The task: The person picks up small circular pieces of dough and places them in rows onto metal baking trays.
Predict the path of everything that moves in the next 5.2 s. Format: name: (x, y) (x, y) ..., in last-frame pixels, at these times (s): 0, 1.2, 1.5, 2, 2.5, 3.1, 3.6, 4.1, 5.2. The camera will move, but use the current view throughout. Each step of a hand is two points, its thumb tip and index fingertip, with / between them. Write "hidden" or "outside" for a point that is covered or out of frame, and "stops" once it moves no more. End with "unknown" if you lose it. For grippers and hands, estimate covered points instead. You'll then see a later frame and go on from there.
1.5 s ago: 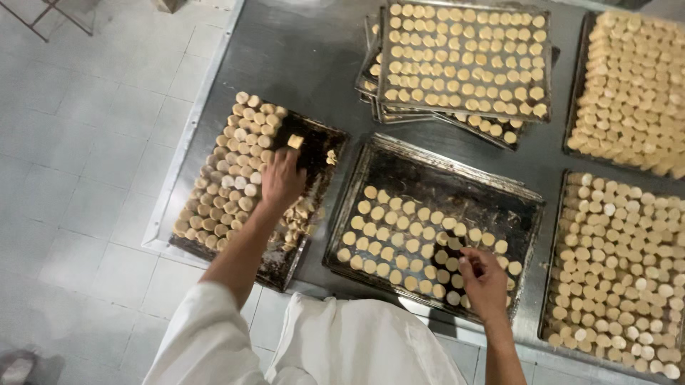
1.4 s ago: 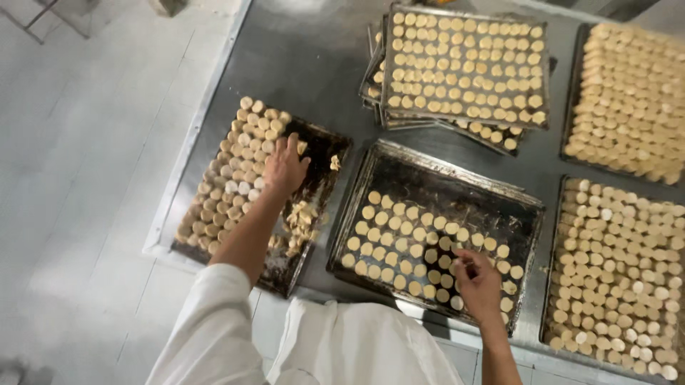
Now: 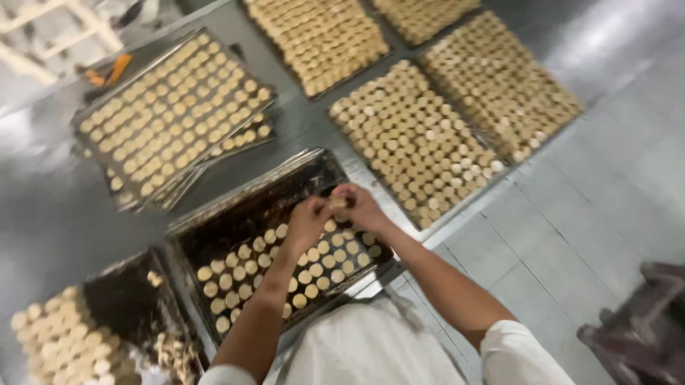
small stack of round dough discs: (338, 203) (356, 189) (345, 194) (337, 200) (317, 216) (309, 226) (294, 236) (285, 242) (263, 254)
left hand: (330, 206)/(328, 207) (332, 194)/(325, 199) (333, 198)/(335, 198) (314, 208)/(312, 212) (309, 219)/(307, 218) (284, 232)/(281, 233) (285, 243)/(282, 241) (278, 249)/(277, 246) (261, 260)/(256, 255)
right hand: (333, 212)/(334, 199) (354, 192)/(348, 180) (348, 194)/(343, 188) (339, 202)/(333, 194) (321, 218)/(317, 210) (312, 226)/(314, 220) (302, 236)/(304, 236) (292, 243)/(295, 242) (275, 249)/(265, 243)

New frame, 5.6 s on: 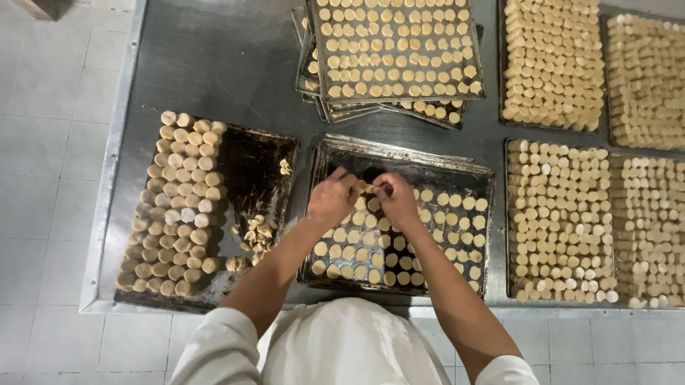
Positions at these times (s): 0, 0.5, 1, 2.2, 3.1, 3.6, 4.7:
small stack of round dough discs: hidden hidden hidden (211, 210) (360, 187) (354, 172) (381, 164)
left hand: (355, 191)/(355, 187) (358, 181)/(355, 183) (320, 206)/(315, 205) (252, 296)/(248, 293) (333, 174)/(330, 174) (344, 166)/(340, 166) (365, 161)/(359, 161)
right hand: (375, 188)/(376, 184) (369, 183)/(369, 185) (355, 184)/(355, 177) (225, 222)/(213, 206) (360, 183)/(358, 179) (349, 172)/(347, 165) (373, 166)/(373, 158)

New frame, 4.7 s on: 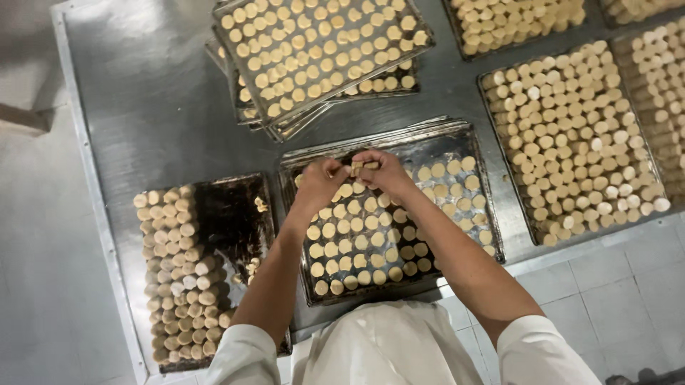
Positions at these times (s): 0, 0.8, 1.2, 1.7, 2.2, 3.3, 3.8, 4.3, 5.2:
small stack of round dough discs: (364, 167) (394, 155) (414, 151) (434, 146) (476, 142) (496, 162) (474, 151) (473, 149) (493, 139)
left hand: (345, 172)/(340, 173) (379, 158)/(371, 160) (402, 153)/(396, 153) (434, 148)/(419, 149) (446, 135)/(445, 139) (472, 156)/(465, 163) (464, 149)/(457, 149) (470, 146)/(468, 148) (471, 139)/(468, 136)
right hand: (357, 172)/(356, 163) (386, 158)/(383, 151) (410, 156)/(407, 144) (433, 145)/(436, 147) (478, 136)/(478, 139) (496, 154)/(487, 159) (475, 150)/(469, 137) (474, 145)/(473, 151) (495, 144)/(498, 136)

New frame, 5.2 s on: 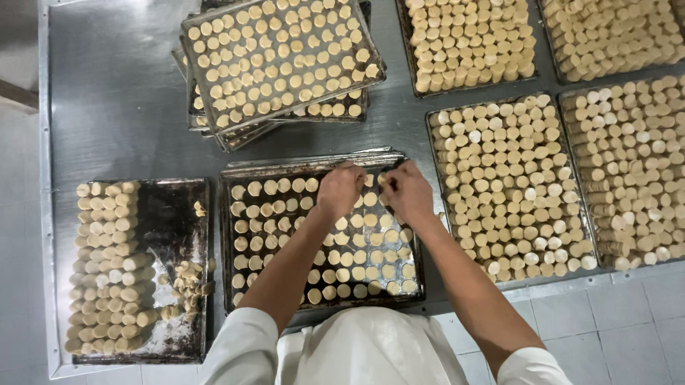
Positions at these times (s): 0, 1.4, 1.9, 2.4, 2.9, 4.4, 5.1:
dark metal baking tray with rows of dough discs: (322, 235) (322, 235) (322, 235) (342, 233) (327, 249) (255, 67) (255, 67)
small stack of round dough discs: (384, 180) (398, 178) hidden hidden hidden hidden (298, 234)
left hand: (363, 177)/(363, 174) (389, 174)/(390, 174) (305, 203)/(305, 212) (214, 274)/(216, 275) (223, 307)/(216, 305) (166, 70)/(160, 69) (282, 240)/(282, 236)
right hand: (385, 185)/(389, 177) (401, 180)/(399, 170) (418, 242)/(419, 235) (432, 297)/(438, 287) (421, 298)/(428, 306) (365, 84)/(370, 87) (298, 237)/(301, 223)

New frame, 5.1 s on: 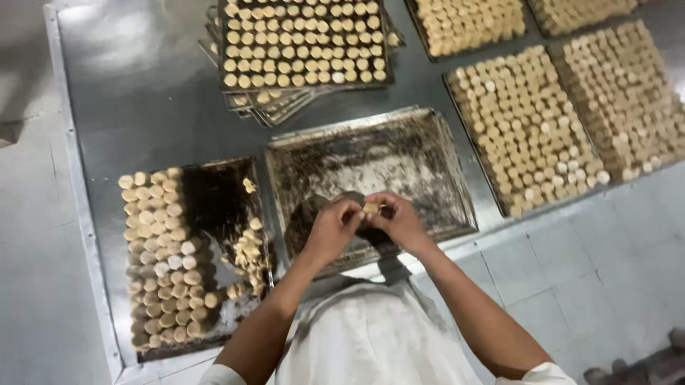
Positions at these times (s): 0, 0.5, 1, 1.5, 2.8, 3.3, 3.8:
small stack of round dough discs: (370, 209) (433, 244) (469, 219) (461, 225) (420, 248) stops
left hand: (361, 213)/(359, 211) (395, 236)/(393, 235) (455, 218)/(447, 217) (440, 217)/(431, 219) (409, 240)/(408, 237) (395, 245)/(395, 243) (399, 251)/(397, 249)
right hand: (368, 213)/(367, 200) (434, 245)/(429, 236) (465, 226)/(466, 215) (459, 230)/(459, 218) (429, 250)/(420, 240) (423, 256)/(418, 244) (425, 255)/(428, 249)

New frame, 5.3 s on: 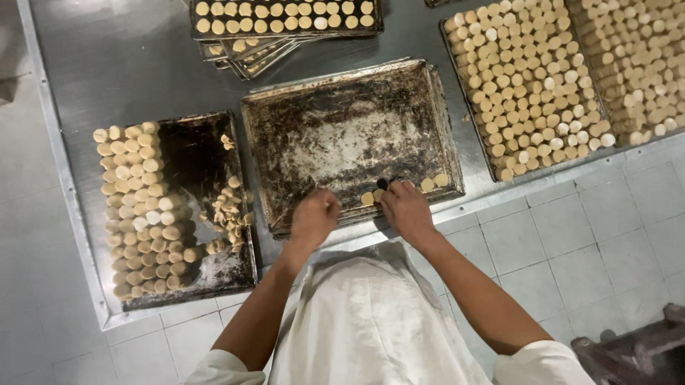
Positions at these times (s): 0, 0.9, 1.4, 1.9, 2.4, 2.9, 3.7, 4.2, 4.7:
small stack of round dough discs: (194, 253) (194, 253) (194, 253) (194, 253) (196, 260) (264, 228) (334, 202) (371, 195) (349, 204)
left hand: (337, 204)/(335, 204) (347, 202)/(348, 201) (353, 217)/(349, 198) (284, 219)/(280, 209) (192, 273)/(184, 256) (259, 241)/(246, 224) (309, 214)/(310, 211) (332, 214)/(328, 210) (321, 213)/(316, 210)
right hand: (383, 202)/(384, 197) (387, 204)/(389, 200) (387, 211)/(392, 196) (391, 214)/(393, 201) (314, 244)/(309, 232) (296, 245)/(289, 222) (338, 210)/(333, 198) (364, 202)/(363, 191) (350, 210)/(347, 199)

